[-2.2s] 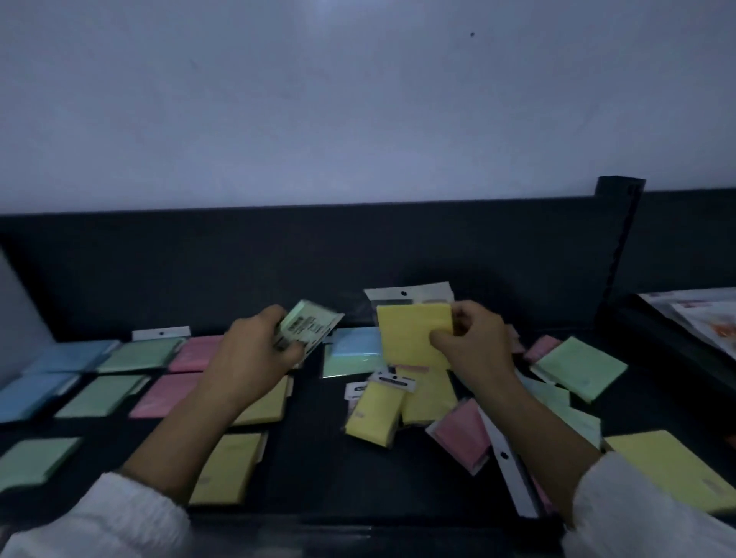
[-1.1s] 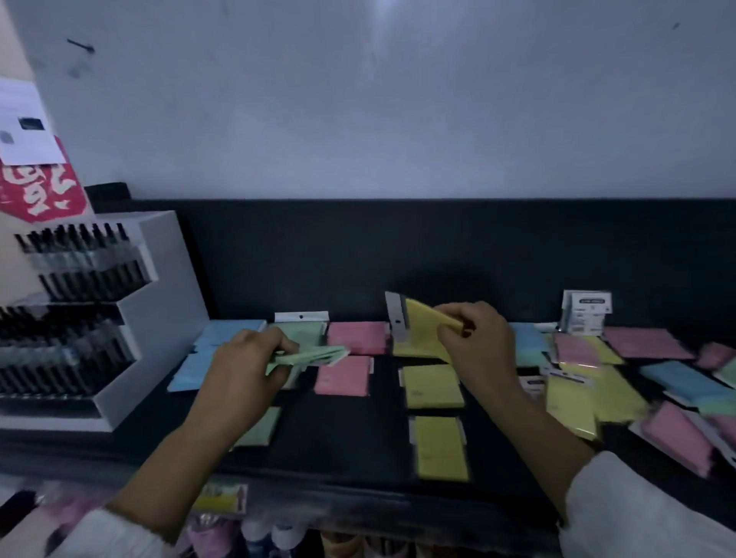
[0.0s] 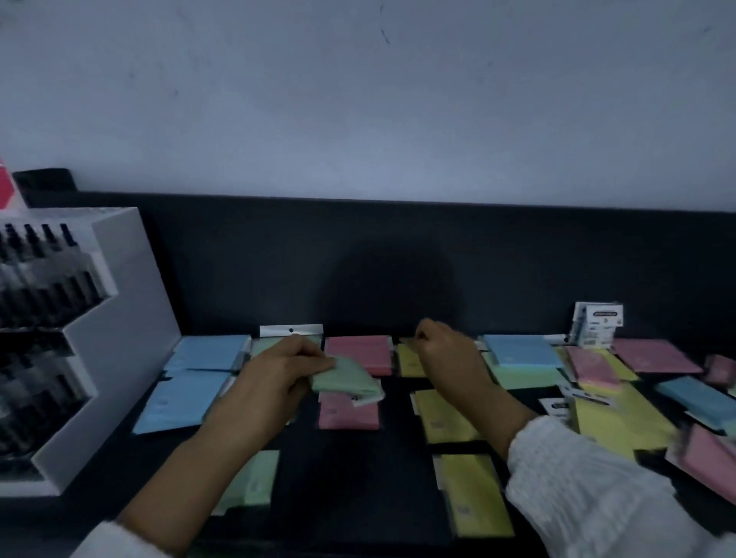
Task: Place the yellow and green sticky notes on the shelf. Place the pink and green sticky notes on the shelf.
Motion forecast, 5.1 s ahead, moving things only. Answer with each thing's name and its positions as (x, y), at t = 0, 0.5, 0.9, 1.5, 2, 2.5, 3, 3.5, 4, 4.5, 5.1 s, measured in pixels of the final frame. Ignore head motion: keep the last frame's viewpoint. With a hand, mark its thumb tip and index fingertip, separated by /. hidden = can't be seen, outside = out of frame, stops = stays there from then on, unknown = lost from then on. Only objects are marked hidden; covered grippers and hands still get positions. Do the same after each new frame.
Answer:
large yellow sticky note pack: (409, 359) (434, 357) stops
square green sticky note pack: (346, 379) (379, 355) (349, 361) (317, 375) (282, 375) (257, 396) (267, 397) stops
left hand: (300, 385)/(330, 364) (352, 369)/(367, 355) (314, 406)/(324, 350) (273, 473)/(259, 445) (207, 406)/(199, 368) (202, 412)/(193, 379) (239, 410)/(234, 385) (433, 460)/(428, 430) outside outside outside/(694, 378)
right hand: (428, 366)/(422, 358) (430, 315)/(423, 338) (369, 354)/(373, 326) (340, 366)/(340, 338) (305, 363)/(302, 340) (251, 396)/(260, 391) (309, 392)/(304, 381) (540, 422)/(525, 404) outside outside outside

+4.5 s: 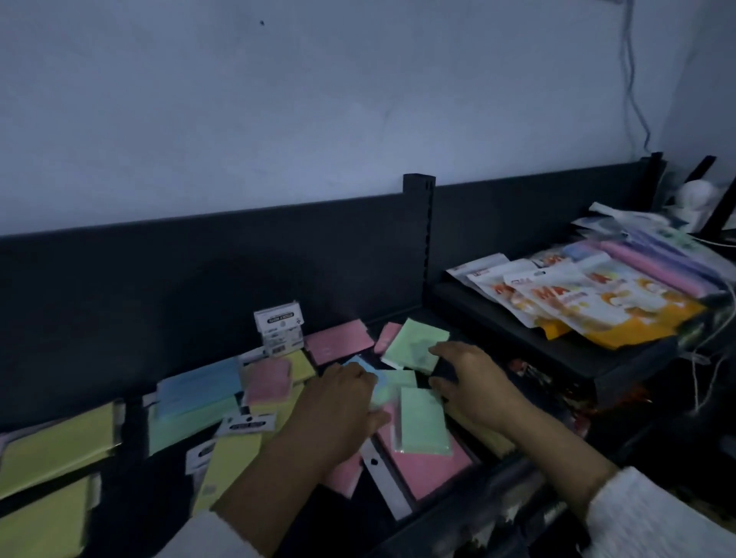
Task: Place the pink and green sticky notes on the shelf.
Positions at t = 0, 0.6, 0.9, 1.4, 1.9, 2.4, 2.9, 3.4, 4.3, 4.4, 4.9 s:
large green sticky note pack: (415, 345) (408, 334) (432, 303) (449, 292) (473, 281) (412, 310) (308, 362) (97, 456) outside outside outside
square pink sticky note pack: (386, 337) (386, 337) (386, 337) (408, 344) (397, 307) (293, 340) (107, 428) outside outside outside outside
small blue sticky note pack: (362, 368) (364, 380) (358, 373) (350, 374) (342, 376) (334, 377) stops
left hand: (391, 407)/(378, 371) (377, 391)/(361, 355) (366, 392)/(358, 352) (417, 360)/(402, 330) (416, 329)/(399, 299) (343, 361)/(280, 312) (167, 453)/(49, 396) outside outside outside outside
right hand: (428, 375)/(426, 341) (409, 348)/(415, 337) (441, 302)/(444, 315) (462, 291)/(453, 300) (481, 287)/(479, 295) (429, 308)/(413, 325) (346, 362)/(322, 359) (174, 437)/(134, 445) outside outside outside

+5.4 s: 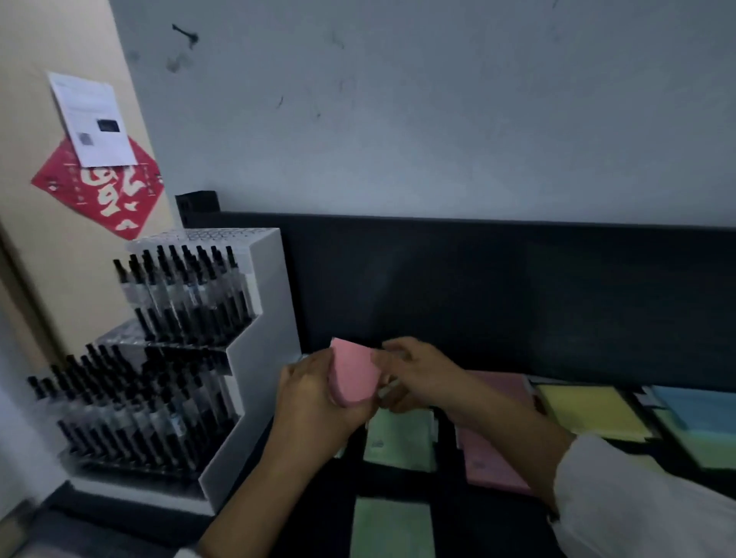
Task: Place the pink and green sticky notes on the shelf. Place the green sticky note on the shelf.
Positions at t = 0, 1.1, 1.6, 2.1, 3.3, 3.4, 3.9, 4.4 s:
square pink sticky note pack: (354, 372) (495, 451) (502, 449) stops
left hand: (381, 396)/(352, 356) outside/(427, 511) (528, 547)/(535, 525) outside outside outside outside outside
right hand: (369, 352)/(375, 350) (518, 443)/(507, 423) (628, 474)/(598, 442) outside outside outside outside outside

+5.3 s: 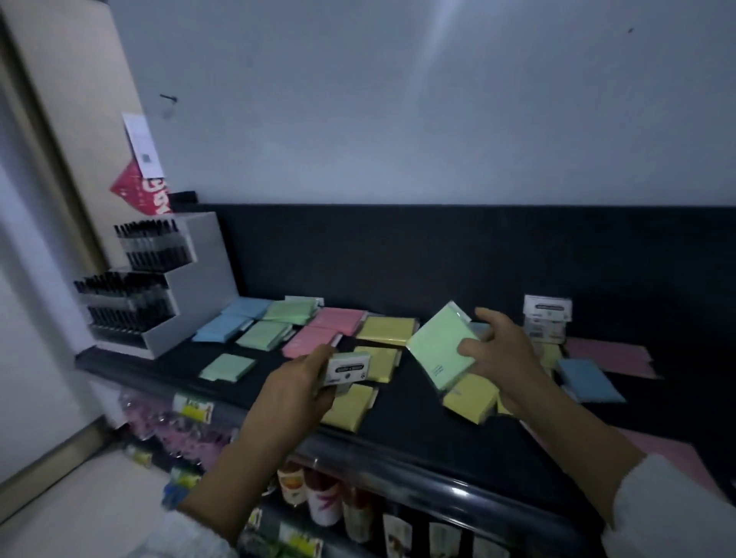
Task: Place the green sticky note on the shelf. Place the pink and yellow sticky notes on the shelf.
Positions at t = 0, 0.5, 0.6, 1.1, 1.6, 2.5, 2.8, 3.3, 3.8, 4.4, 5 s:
small green sticky note pack: (346, 368) (259, 347) (239, 336) (198, 312) (227, 330) (229, 356) stops
square green sticky note pack: (444, 345) (360, 326) (342, 319) (264, 315) (263, 329) stops
large pink sticky note pack: (673, 457) (673, 457) (673, 457) (673, 457) (673, 457) (673, 457) (673, 457) (673, 457) (673, 457) (688, 486) (515, 394)
square yellow sticky note pack: outside outside outside outside outside outside outside outside outside outside (585, 395)
left hand: (341, 388)/(337, 355) (252, 364)/(245, 342) (230, 351)/(224, 333) (192, 324)/(187, 311) (207, 342)/(214, 328) (227, 369)/(242, 350) (302, 364)/(309, 359) (542, 439)/(543, 401) (723, 520)/(688, 427) (685, 533)/(695, 448) (515, 442)/(513, 362)
right hand: (459, 344)/(471, 307) (376, 317)/(372, 313) (357, 310)/(353, 308) (269, 318)/(275, 319) (239, 306)/(239, 313) (297, 340)/(295, 330) (404, 368)/(400, 355) (610, 438)/(616, 397) outside outside (550, 421)/(572, 364)

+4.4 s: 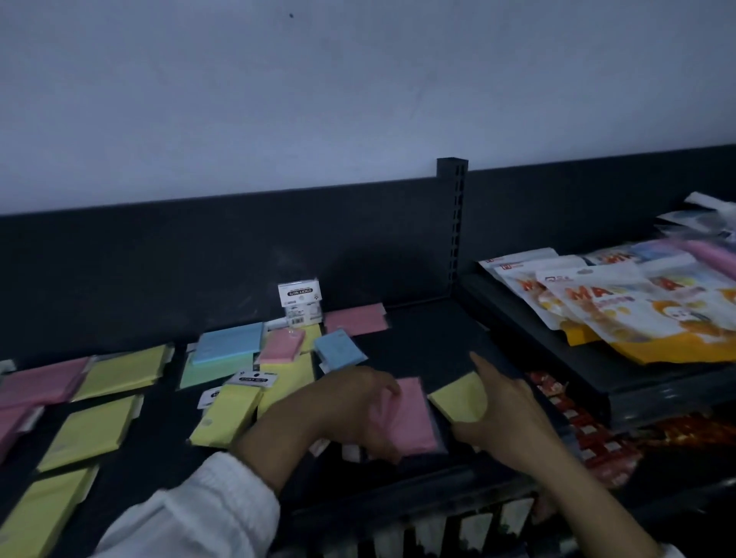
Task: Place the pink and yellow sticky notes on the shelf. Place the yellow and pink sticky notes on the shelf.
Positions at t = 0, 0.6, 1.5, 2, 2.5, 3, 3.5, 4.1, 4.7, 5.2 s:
large pink sticky note pack: (400, 416) (252, 406) outside outside outside outside (19, 369) (34, 381) stops
square yellow sticky note pack: (462, 400) (312, 377) outside outside (70, 429) (81, 427) stops
small pink sticky note pack: (296, 418) (296, 418) (296, 418) (296, 418) (296, 418) (296, 418) (296, 418) (296, 418) (296, 414) (320, 402)
left hand: (400, 460)/(404, 381) (249, 461)/(244, 369) outside outside outside outside outside outside (240, 428)/(225, 364) (249, 413)/(215, 361)
right hand: (448, 426)/(473, 342) (287, 417)/(300, 349) outside outside (26, 437)/(108, 388) outside (28, 353)/(54, 341) (112, 379)/(130, 374) (268, 450)/(292, 376) (312, 437)/(310, 360)

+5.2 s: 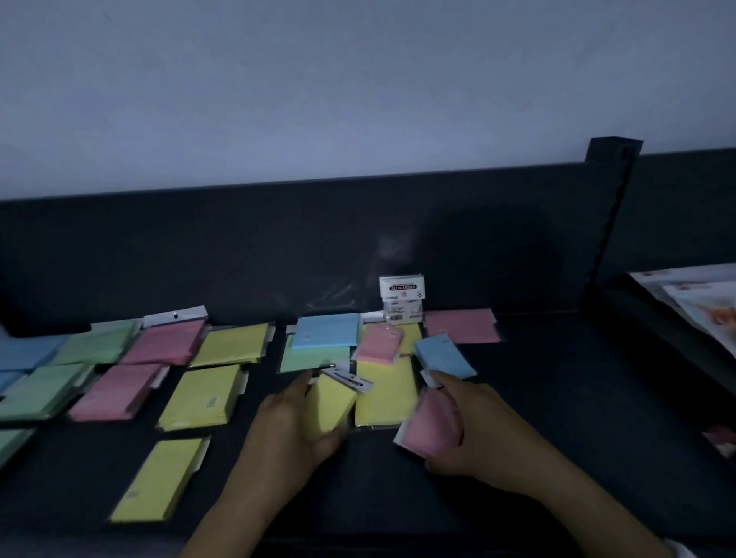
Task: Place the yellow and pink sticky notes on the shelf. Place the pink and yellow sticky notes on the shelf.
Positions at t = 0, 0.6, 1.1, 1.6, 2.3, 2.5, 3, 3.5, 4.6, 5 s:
small yellow sticky note pack: (328, 404) (199, 410) (31, 438) outside outside outside (182, 475) (154, 471) stops
small pink sticky note pack: (430, 425) (291, 416) (104, 445) (29, 485) (33, 492) stops
small pink sticky note pack with label: hidden hidden (320, 406) (320, 406) (320, 406) (320, 406) (320, 406) (320, 406) (340, 397) (337, 393)
large yellow sticky note pack: (385, 391) (385, 391) (385, 391) (385, 391) (385, 391) (385, 391) (385, 391) (385, 391) (404, 397) (397, 396)
left hand: (352, 419)/(321, 356) (222, 442)/(185, 399) (40, 465)/outside outside outside outside (74, 451)/(103, 409) (252, 440)/(257, 415) (327, 386)/(322, 354) (334, 393)/(324, 368)
right hand: (421, 465)/(419, 372) (282, 468)/(285, 354) (81, 503)/(88, 397) outside/(28, 428) outside outside (180, 437)/(195, 412) (313, 403)/(322, 369) (404, 420)/(423, 425) (399, 429)/(397, 379)

